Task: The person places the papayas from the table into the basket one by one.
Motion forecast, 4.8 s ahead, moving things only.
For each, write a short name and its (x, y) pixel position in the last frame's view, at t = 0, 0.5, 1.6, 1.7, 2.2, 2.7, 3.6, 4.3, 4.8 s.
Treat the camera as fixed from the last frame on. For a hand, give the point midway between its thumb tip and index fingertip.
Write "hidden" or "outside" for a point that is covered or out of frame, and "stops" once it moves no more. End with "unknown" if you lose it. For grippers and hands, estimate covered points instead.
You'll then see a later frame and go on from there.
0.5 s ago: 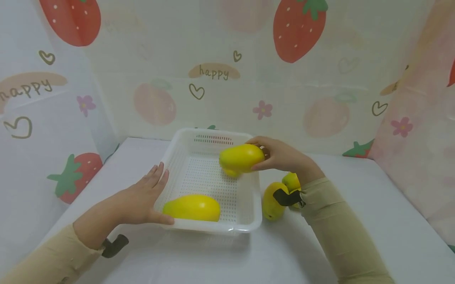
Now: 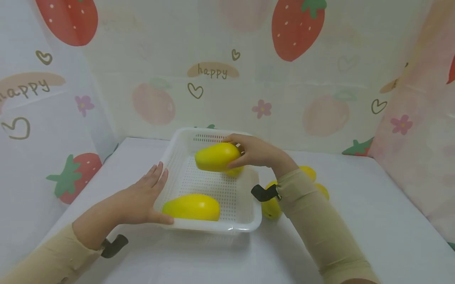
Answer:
yellow papaya: (218, 157) (200, 161) (191, 179) stops
right hand: (221, 155) (205, 160) (208, 161) (208, 161) (217, 155) (237, 152) (277, 156) (302, 170) (311, 176)

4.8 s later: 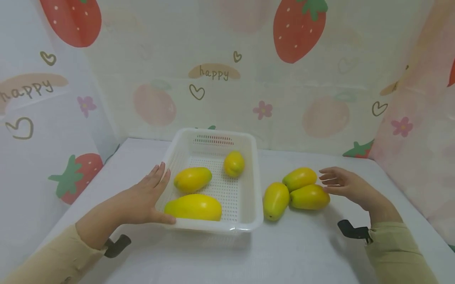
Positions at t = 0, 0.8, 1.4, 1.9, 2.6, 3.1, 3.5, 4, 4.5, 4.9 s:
yellow papaya: (309, 197) (309, 197) (309, 197) (310, 197) (313, 192) (316, 178) (314, 168) (301, 158) (276, 151) (255, 155)
right hand: (311, 178) (309, 187) (305, 192) (306, 192) (308, 188) (311, 176) (309, 167) (298, 157) (275, 151) (255, 154)

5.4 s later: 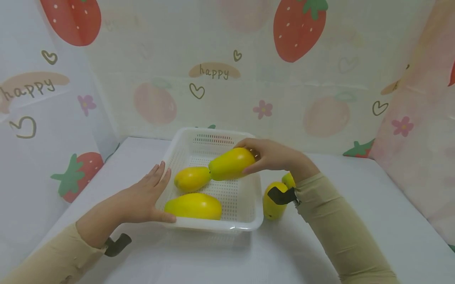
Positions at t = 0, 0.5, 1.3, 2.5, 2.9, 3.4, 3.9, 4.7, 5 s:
yellow papaya: (232, 163) (222, 182) stops
right hand: (234, 161) (229, 161) (231, 161) (277, 155) (287, 160) (293, 165) (294, 168) (295, 174) (295, 175)

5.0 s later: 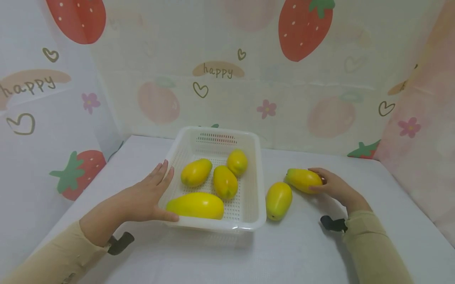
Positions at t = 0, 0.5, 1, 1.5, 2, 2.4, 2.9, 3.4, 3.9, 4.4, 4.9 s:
yellow papaya: (304, 181) (304, 181) (305, 180) (307, 179) (309, 172) (309, 168) (301, 159) (280, 156) (260, 155) (231, 163) (213, 168)
right hand: (299, 176) (298, 177) (299, 178) (301, 175) (305, 170) (304, 166) (297, 157) (279, 155) (260, 155) (233, 160) (216, 165)

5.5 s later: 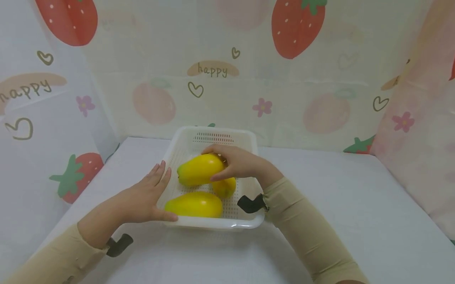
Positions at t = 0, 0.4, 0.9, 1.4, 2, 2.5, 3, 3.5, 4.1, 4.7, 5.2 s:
yellow papaya: (200, 170) (193, 182) stops
right hand: (204, 166) (206, 164) (207, 163) (217, 157) (250, 152) (266, 157) (272, 170) (272, 179) (274, 187) (274, 192) (278, 191)

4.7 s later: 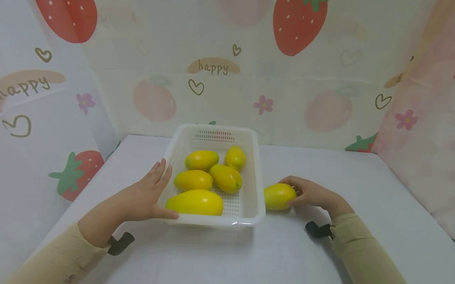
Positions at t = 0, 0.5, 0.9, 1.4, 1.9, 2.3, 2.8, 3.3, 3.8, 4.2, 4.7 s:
yellow papaya: (279, 196) (281, 195) (286, 188) (289, 173) (282, 160) (273, 157) (259, 161) (251, 167) (246, 171) (231, 195) (231, 195)
right hand: (275, 191) (279, 189) (284, 184) (287, 170) (281, 159) (273, 156) (260, 160) (252, 165) (246, 169) stops

